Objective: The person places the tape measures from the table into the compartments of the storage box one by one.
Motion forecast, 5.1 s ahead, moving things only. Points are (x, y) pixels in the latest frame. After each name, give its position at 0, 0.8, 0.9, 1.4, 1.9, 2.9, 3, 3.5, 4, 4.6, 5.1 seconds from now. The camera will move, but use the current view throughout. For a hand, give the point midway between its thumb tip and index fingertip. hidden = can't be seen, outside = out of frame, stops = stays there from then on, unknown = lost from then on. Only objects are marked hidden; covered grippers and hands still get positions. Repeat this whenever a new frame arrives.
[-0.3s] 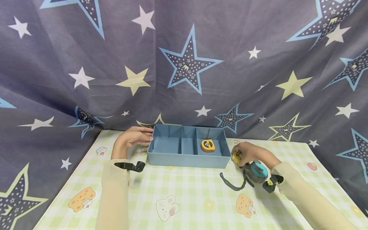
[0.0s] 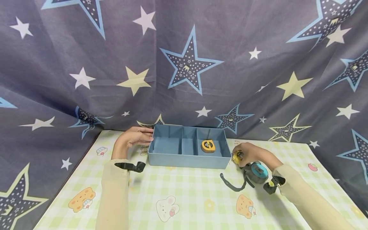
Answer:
yellow and black tape measure: (237, 157) (238, 156) (238, 155) (238, 154) (240, 149) (237, 134) (237, 132) (232, 127) (224, 116) (211, 101) (204, 99)
right hand: (231, 159) (231, 157) (231, 157) (231, 155) (231, 150) (229, 135) (228, 134) (223, 128) (217, 117) (202, 103) (196, 101)

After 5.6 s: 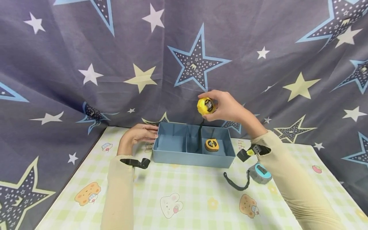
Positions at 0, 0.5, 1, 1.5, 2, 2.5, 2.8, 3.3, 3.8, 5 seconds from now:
yellow and black tape measure: (205, 106) (203, 114) (200, 121) (196, 128) (194, 132) (192, 136) stops
right hand: (197, 108) (195, 115) (192, 123) (189, 129) (187, 134) (185, 138) (186, 140) (186, 141) (187, 140) (187, 138)

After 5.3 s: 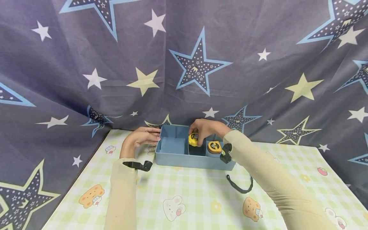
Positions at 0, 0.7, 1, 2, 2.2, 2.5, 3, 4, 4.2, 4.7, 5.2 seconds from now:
yellow and black tape measure: (195, 139) (195, 141) (194, 141) (194, 142) (194, 142) (195, 145) stops

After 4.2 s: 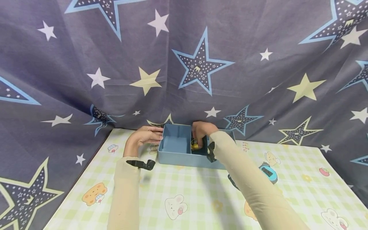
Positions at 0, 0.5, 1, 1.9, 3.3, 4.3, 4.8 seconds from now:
right hand: (192, 143) (196, 140) (195, 140) (204, 131) (252, 159) (254, 173) (255, 175)

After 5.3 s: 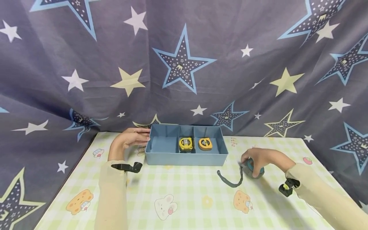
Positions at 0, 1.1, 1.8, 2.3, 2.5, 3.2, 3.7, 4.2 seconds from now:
grey and teal tape measure: (253, 167) (253, 166) (251, 150) (251, 144) (251, 143) (243, 138) (235, 134) (218, 126)
right hand: (243, 170) (245, 168) (242, 152) (242, 145) (242, 143) (237, 137) (229, 132) (211, 125)

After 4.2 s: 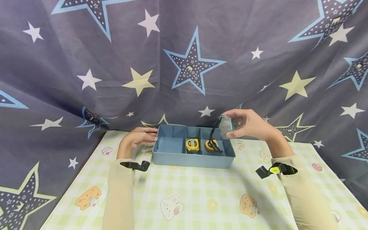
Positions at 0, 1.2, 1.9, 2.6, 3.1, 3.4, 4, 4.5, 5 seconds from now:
grey and teal tape measure: (227, 127) (186, 117) (188, 124) (180, 129) (176, 132) (176, 133) (175, 135) (173, 138) (173, 138)
right hand: (219, 127) (180, 117) (180, 124) (173, 130) (169, 134) (169, 134) (168, 136) (167, 139) (167, 140)

